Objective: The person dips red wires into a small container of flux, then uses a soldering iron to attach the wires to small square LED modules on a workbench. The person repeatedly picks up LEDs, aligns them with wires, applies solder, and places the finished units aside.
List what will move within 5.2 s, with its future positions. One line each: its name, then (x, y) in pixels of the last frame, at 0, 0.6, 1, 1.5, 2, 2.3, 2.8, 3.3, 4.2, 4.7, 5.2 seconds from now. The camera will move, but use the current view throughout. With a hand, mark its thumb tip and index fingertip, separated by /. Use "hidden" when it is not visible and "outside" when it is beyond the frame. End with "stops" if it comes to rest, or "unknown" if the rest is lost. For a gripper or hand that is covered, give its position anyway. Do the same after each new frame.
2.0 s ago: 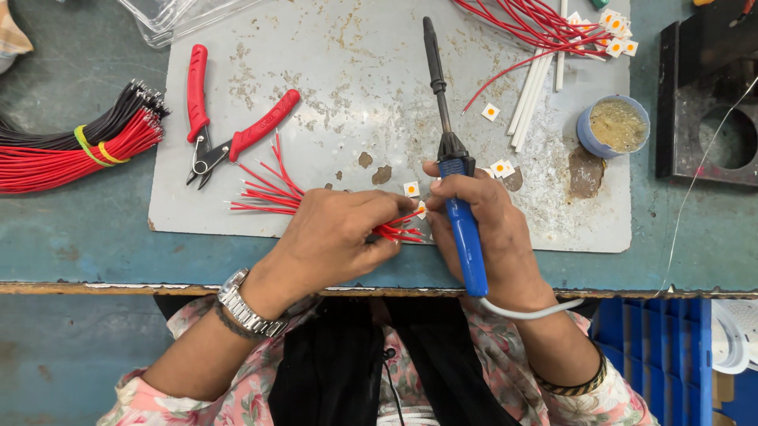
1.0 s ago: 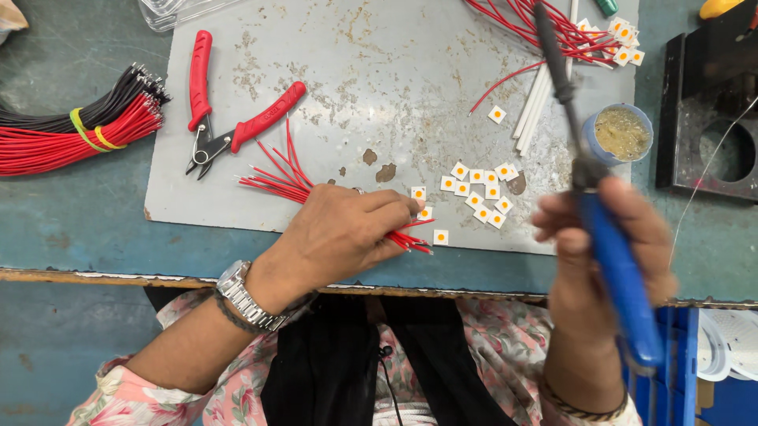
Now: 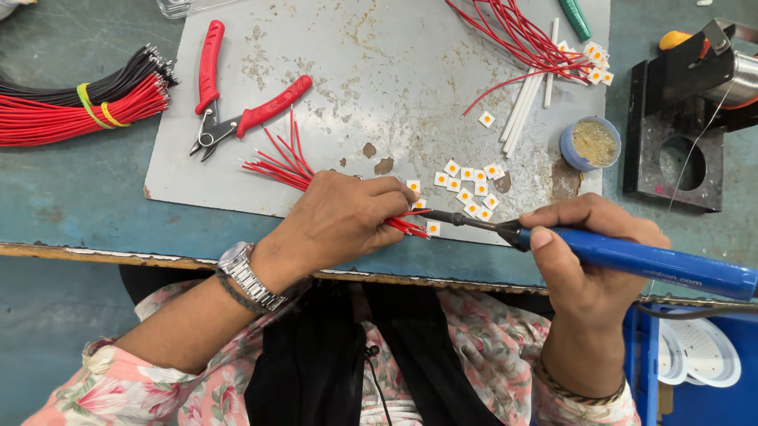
blue soldering iron: (551, 241) (582, 241) (553, 240) (546, 237) (548, 234) (546, 229) (561, 227) (587, 203) (499, 203) (501, 204) (468, 204)
small bunch of red wires: (329, 194) (326, 194) (325, 193) (332, 192) (333, 191) (334, 192) (334, 191) (334, 190) (339, 197) (336, 210) (336, 227)
white square LED module: (413, 186) (413, 186) (413, 186) (413, 186) (413, 186) (413, 186) (413, 186) (413, 186) (368, 94) stops
white square LED module: (419, 204) (419, 204) (419, 204) (419, 204) (419, 204) (419, 204) (419, 204) (419, 204) (380, 115) (384, 121) (384, 121)
left hand: (399, 229)/(399, 207) (396, 234)/(389, 215) (394, 228)/(387, 211) (398, 224)/(386, 210) (400, 229)/(388, 211) (401, 229)/(391, 207) (402, 231)/(392, 207) (403, 220)/(395, 201) (401, 198)/(401, 185) (404, 223)/(403, 203) (399, 250)/(394, 242)
right hand: (536, 224)/(537, 216) (564, 229)/(560, 219) (525, 226)/(527, 215) (520, 226)/(523, 214) (523, 222)/(525, 208) (525, 221)/(526, 210) (548, 221)/(544, 202) (591, 212)/(585, 186) (463, 238)/(480, 214) (459, 242)/(485, 218) (438, 242)/(458, 217)

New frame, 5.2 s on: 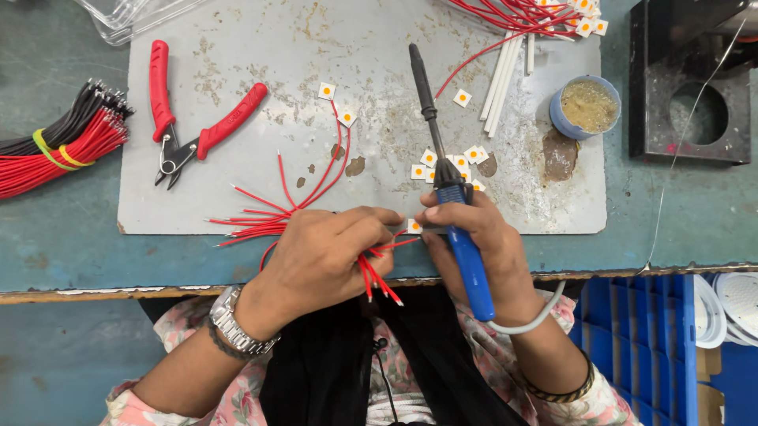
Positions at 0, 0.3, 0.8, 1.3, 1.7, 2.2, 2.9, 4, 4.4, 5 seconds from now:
blue soldering iron: (451, 192) (448, 191) (447, 195) (450, 194) (557, 206) (589, 259) (553, 251) outside outside outside
left hand: (385, 248)/(377, 242) (386, 251)/(379, 242) (385, 258)/(382, 249) (383, 257)/(378, 246) (379, 252)/(389, 232) (388, 248)/(390, 237) (408, 253)/(391, 242) (374, 263)/(386, 248) (380, 266)/(384, 245) (378, 245)/(373, 234)
right hand: (426, 235)/(439, 208) (421, 232)/(434, 207) (425, 233)/(436, 209) (426, 232)/(437, 208) (560, 243)/(578, 197) (630, 257)/(658, 220) (537, 238)/(594, 211) outside outside/(755, 205) outside

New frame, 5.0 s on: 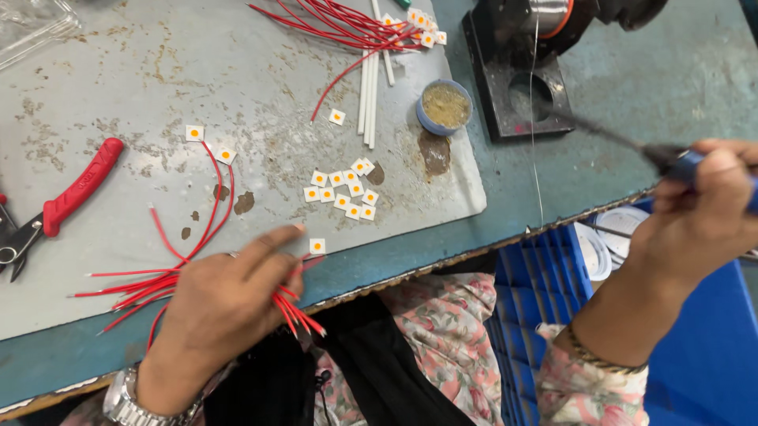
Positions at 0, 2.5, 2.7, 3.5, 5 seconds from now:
small bunch of red wires: (207, 288) (177, 261) (176, 260) (224, 209) (249, 150)
white square LED module: (317, 246) (267, 173) (265, 173) hidden hidden
thin silver solder wire: (532, 124) hidden (369, 95) hidden hidden
left hand: (294, 269)/(285, 259) (240, 202)/(227, 206) (244, 206)/(229, 198) (270, 181)/(255, 178) (292, 138)/(280, 134)

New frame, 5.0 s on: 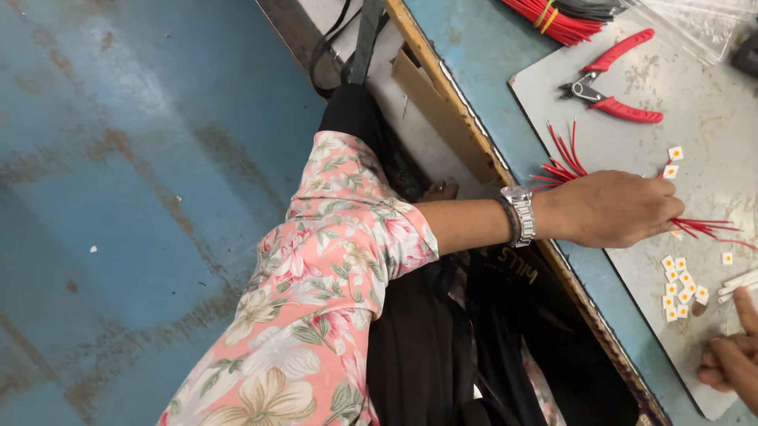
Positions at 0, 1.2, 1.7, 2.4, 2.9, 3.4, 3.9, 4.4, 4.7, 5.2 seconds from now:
blue soldering iron: hidden hidden hidden outside outside outside outside outside outside (743, 401)
small bunch of red wires: (622, 199) (563, 203) (549, 214) (530, 203) (518, 204) (522, 207) (519, 208) (539, 214) (555, 214) (554, 216)
white square LED module: hidden (627, 267) (627, 267) (573, 269) (559, 266) (564, 268) (564, 270) (587, 278) (606, 279) (606, 279)
left hand: (660, 230)/(651, 218) (570, 253)/(602, 247) (571, 269)/(591, 264) (541, 267)/(555, 257) (527, 268)/(546, 255) (535, 270)/(546, 258) (532, 274)/(550, 259) (553, 281)/(569, 268) (579, 277)/(579, 270) (579, 281)/(573, 268)
right hand: (705, 323)/(727, 296) outside unknown

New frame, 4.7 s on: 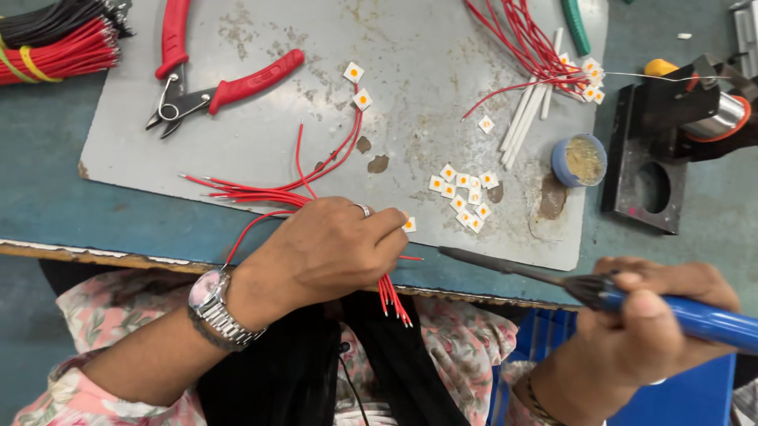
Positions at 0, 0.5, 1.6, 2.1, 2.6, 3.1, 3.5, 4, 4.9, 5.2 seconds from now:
blue soldering iron: (610, 296) (557, 265) (544, 266) (552, 268) (578, 241) (475, 172) (470, 186) (455, 176) (456, 194) (527, 218)
small bunch of red wires: (314, 213) (316, 214) (309, 216) (306, 215) (303, 215) (298, 197) (283, 188) (296, 204) (304, 211) (304, 209)
white square LED module: (409, 224) (410, 223) (403, 224) (400, 225) (399, 225) (412, 178) (407, 169) stops
left hand: (384, 247)/(375, 245) (386, 250)/(369, 249) (379, 258)/(374, 243) (378, 256)/(371, 243) (377, 261)/(374, 241) (369, 206)/(376, 177) (347, 186)/(364, 161) (378, 226)/(386, 210) (379, 249)/(377, 236) (381, 246)/(390, 225)
right hand: (646, 293)/(659, 286) (562, 251)/(572, 253) (536, 253)/(545, 259) (544, 252)/(551, 256) (589, 245)/(589, 230) (457, 204)/(465, 185) (431, 220)/(462, 198) (417, 218)/(442, 188) (418, 230)/(450, 206) (512, 251)/(535, 219)

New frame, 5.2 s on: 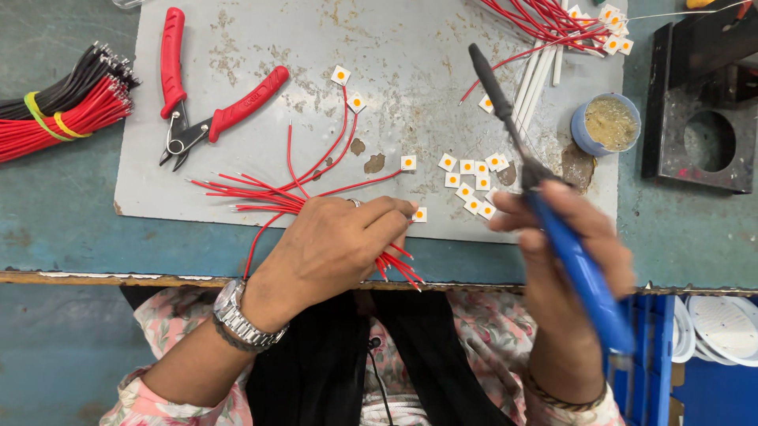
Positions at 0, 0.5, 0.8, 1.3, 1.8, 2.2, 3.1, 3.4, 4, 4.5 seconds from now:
blue soldering iron: (542, 195) (578, 272) (562, 266) (561, 263) (559, 263) (557, 263) (552, 263) (656, 271) outside outside
small bunch of red wires: (315, 213) (317, 214) (317, 214) (318, 213) (315, 212) (315, 213) (315, 214) (315, 215) (297, 223) (297, 226)
white square LED module: (419, 214) (419, 214) (421, 212) (419, 214) (417, 214) (416, 214) (416, 214) (414, 215) (399, 222) (401, 222)
left hand: (395, 240)/(401, 218) (393, 235)/(399, 219) (395, 237)/(397, 224) (392, 237)/(393, 229) (385, 239)/(393, 225) (397, 242)/(393, 225) (398, 241)/(393, 225) (391, 243)/(389, 228) (376, 241)/(374, 234) (376, 245)/(377, 235)
right hand: (529, 233)/(552, 194) (593, 266)/(604, 260) (548, 255)/(572, 247) (545, 254)/(557, 238) (535, 252)/(546, 235) (536, 249)/(544, 234) (530, 254)/(537, 237) (700, 277)/(691, 267) outside outside/(749, 262)

